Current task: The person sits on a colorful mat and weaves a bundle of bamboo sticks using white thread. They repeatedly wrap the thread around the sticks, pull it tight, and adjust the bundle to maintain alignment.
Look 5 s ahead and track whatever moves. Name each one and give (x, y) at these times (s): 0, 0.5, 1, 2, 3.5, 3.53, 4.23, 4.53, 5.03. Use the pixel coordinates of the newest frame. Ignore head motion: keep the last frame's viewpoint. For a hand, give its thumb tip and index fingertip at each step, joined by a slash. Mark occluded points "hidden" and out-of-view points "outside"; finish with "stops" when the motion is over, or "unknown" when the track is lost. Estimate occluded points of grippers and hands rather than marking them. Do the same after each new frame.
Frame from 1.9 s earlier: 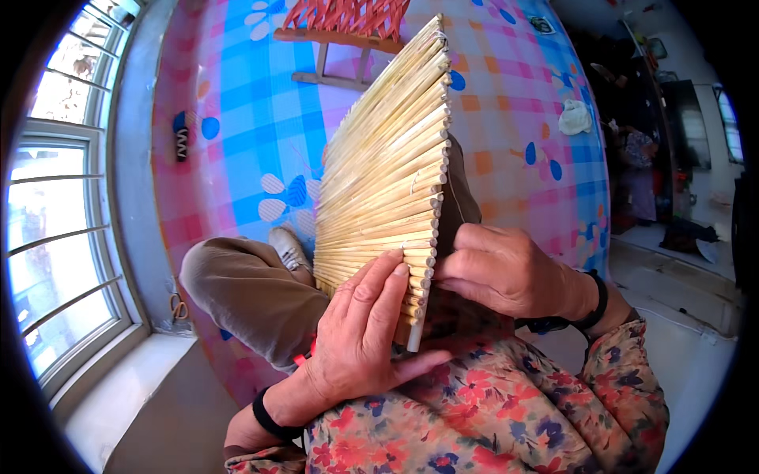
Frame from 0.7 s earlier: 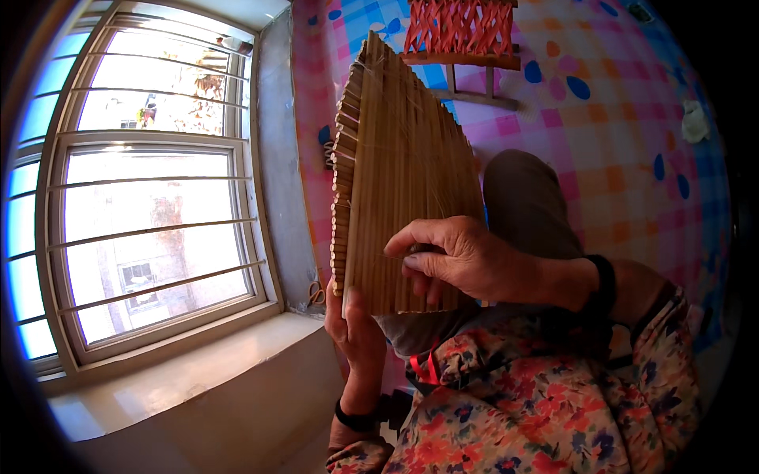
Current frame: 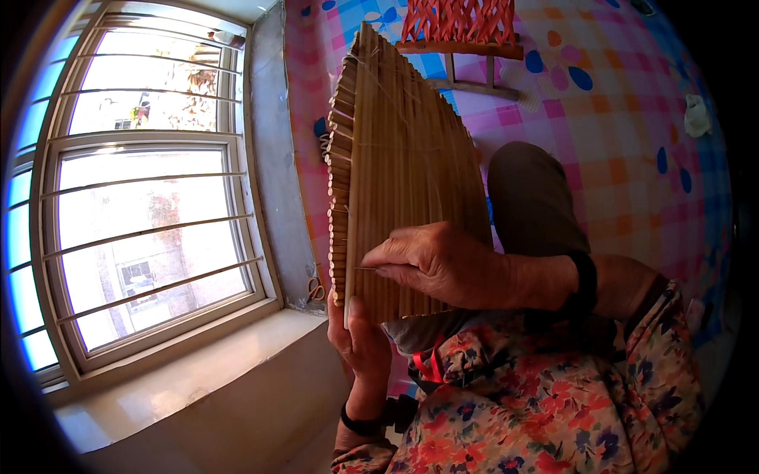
woven bamboo stick panel: (403, 180) (403, 180) (408, 177) (404, 180) (479, 198) (477, 196) (478, 209) stops
needle with white thread: (365, 268) (367, 270) (376, 271) (367, 269) (528, 271) (529, 270) (563, 291) hidden hidden
left hand: (351, 300)/(350, 276) (350, 302)/(354, 279) (359, 300)/(356, 273) (371, 307)/(356, 284) (501, 304)/(480, 260) (502, 305)/(481, 260) (504, 315)/(497, 270) (502, 315)/(496, 271) (498, 311)/(493, 270)
right hand: (380, 275)/(368, 262) (382, 276)/(367, 265) (392, 276)/(382, 266) (388, 274)/(370, 265) (538, 291)/(522, 275) (543, 293)/(526, 277) (568, 299)/(551, 281) (563, 307)/(543, 283) (556, 309)/(537, 285)

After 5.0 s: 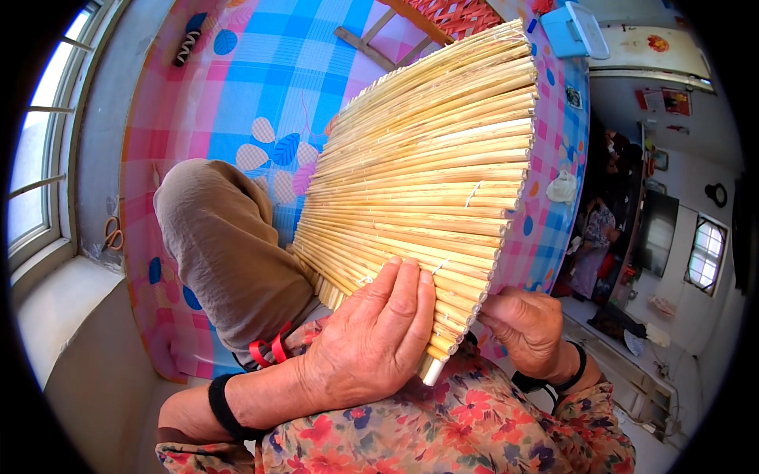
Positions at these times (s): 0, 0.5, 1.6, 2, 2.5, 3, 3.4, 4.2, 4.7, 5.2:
woven bamboo stick panel: (417, 193) (418, 195) (401, 148) (403, 153) (407, 148) (398, 198) (390, 190) (383, 189) (365, 185) (345, 192)
needle with white thread: hidden hidden (464, 270) (475, 267) (444, 237) (483, 256) (488, 249) (565, 109) (481, 158) (326, 212)
left hand: (409, 323)/(421, 276) (413, 326)/(423, 278) (423, 298)/(444, 252) (422, 303)/(448, 258) (427, 293)/(455, 251) (453, 327)/(485, 293) (438, 327)/(489, 287) (333, 307)/(387, 266) (253, 265)/(299, 227) (263, 274)/(292, 239)
right hand: (476, 325)/(469, 300) (472, 318)/(466, 299) (474, 276)/(461, 278) (476, 272)/(456, 270) (486, 245)/(467, 253) (493, 274)/(490, 259) (491, 273)/(481, 264) (596, 93)/(548, 105) (503, 113)/(475, 83) (328, 233)/(323, 223)

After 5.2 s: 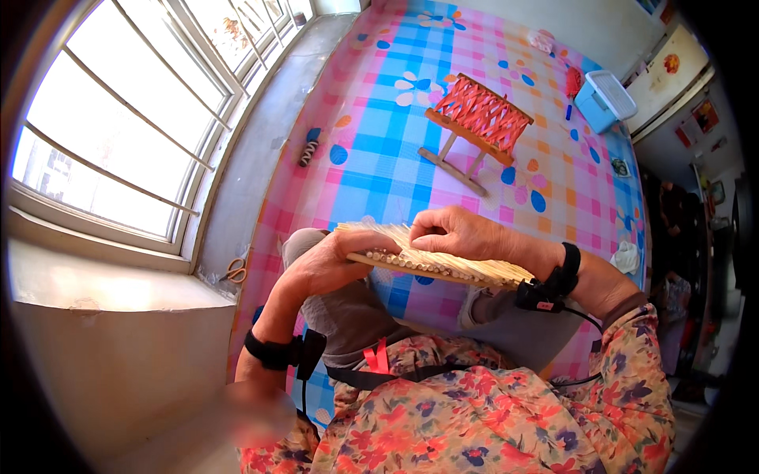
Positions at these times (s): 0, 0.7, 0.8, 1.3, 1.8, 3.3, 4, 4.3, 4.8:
needle with white thread: (413, 239) (481, 155) (485, 155) (524, 226) (543, 269) (530, 271) (529, 272) (530, 273) (534, 267)
left hand: (375, 270)/(394, 251) (369, 275)/(390, 255) (368, 275)/(390, 254) (292, 258)/(301, 225) unknown
right hand: (413, 248)/(411, 248) (491, 134)/(491, 130) (497, 136)/(501, 133) (533, 174)/(524, 177) (556, 241)/(547, 243) (538, 264)/(531, 260) (535, 268)/(529, 263) (537, 266)/(531, 261) (538, 255)/(529, 253)

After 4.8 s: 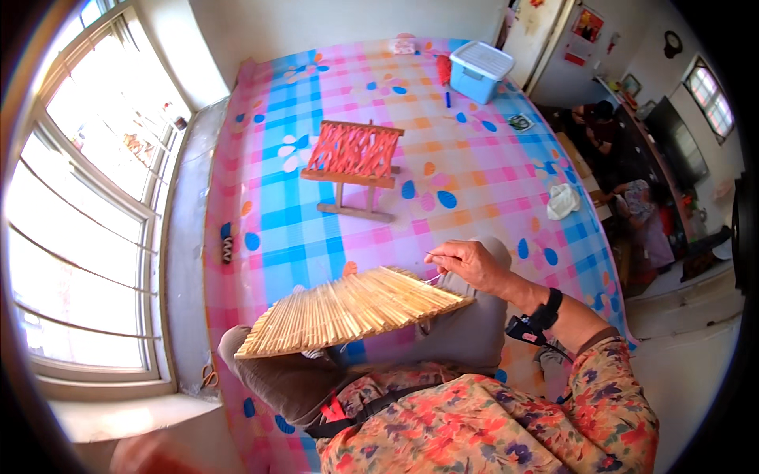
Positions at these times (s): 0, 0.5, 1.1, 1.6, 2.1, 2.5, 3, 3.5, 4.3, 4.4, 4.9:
woven bamboo stick panel: (346, 310) (327, 315) (262, 286) (249, 277) (319, 265) (324, 278) (325, 283) (328, 283) stops
needle with white thread: (435, 274) (386, 315) (438, 245) (535, 202) (284, 274) (261, 275) (260, 275) (268, 273) (267, 250) (268, 250) (279, 267)
left hand: (204, 390)/(215, 370) (300, 333)/(310, 326) (216, 325)/(221, 312) (203, 312)/(206, 300) (258, 303)/(260, 286) (260, 311)/(263, 292) (261, 311)/(267, 294) (267, 310)/(272, 291) (264, 301)/(271, 285) (266, 299)/(274, 284) (272, 300)/(276, 284)
right hand: (433, 261)/(425, 263) (393, 314)/(387, 314) (454, 192)/(437, 192) (529, 159)/(520, 156) (309, 271)/(294, 263) (293, 279)/(272, 265) (291, 279)/(271, 267) (304, 271)/(279, 265) (278, 249)/(283, 242) (278, 247)/(284, 237) (309, 273)/(290, 261)

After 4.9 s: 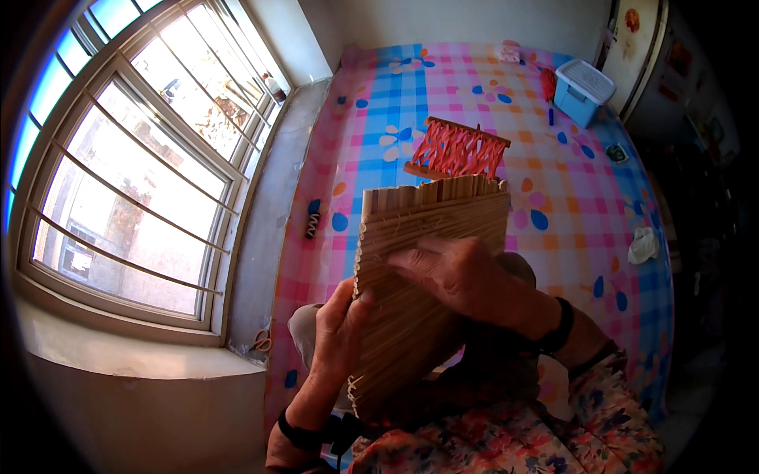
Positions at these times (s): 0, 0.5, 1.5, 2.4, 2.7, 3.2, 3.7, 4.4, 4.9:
woven bamboo stick panel: (419, 288) (420, 290) (463, 271) (469, 304) (475, 301) (476, 299) (479, 297) (474, 294) (481, 285)
left hand: (367, 292)/(373, 275) (369, 296)/(374, 278) (449, 333)/(441, 299) (486, 354)/(483, 319) (482, 354)/(487, 315) (483, 353)/(487, 314) (485, 358)/(490, 314) (488, 349)/(488, 315) (499, 327)/(499, 292)
right hand: (413, 274)/(397, 258) (422, 271)/(394, 259) (502, 321)/(488, 305) (531, 336)/(524, 325) (548, 342)/(536, 325) (550, 339)/(534, 323) (549, 338)/(533, 324) (537, 332)/(526, 319) (539, 308)/(538, 300)

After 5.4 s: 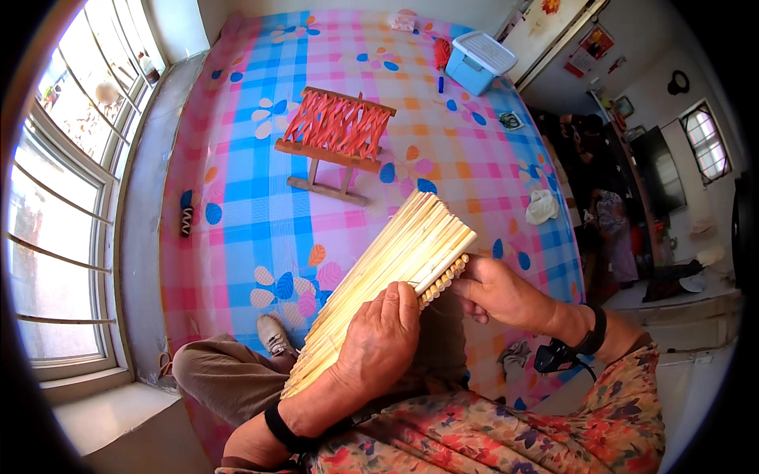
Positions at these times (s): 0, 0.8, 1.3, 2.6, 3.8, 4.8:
woven bamboo stick panel: (379, 282) (349, 289) (276, 302) (278, 317) (266, 323) (241, 292)
needle with white thread: hidden (379, 247) (338, 290) (332, 310) (331, 327) (334, 274)
left hand: (407, 316)/(402, 285) (377, 286)/(377, 272) (314, 317)/(322, 306) (344, 345)/(326, 334) (339, 358)/(322, 349) (300, 328)/(284, 295)
right hand: (447, 283)/(444, 287) (443, 255)/(426, 249) (365, 286)/(367, 293) (330, 308)/(346, 317) (331, 329)/(344, 335) (331, 281)/(322, 275)

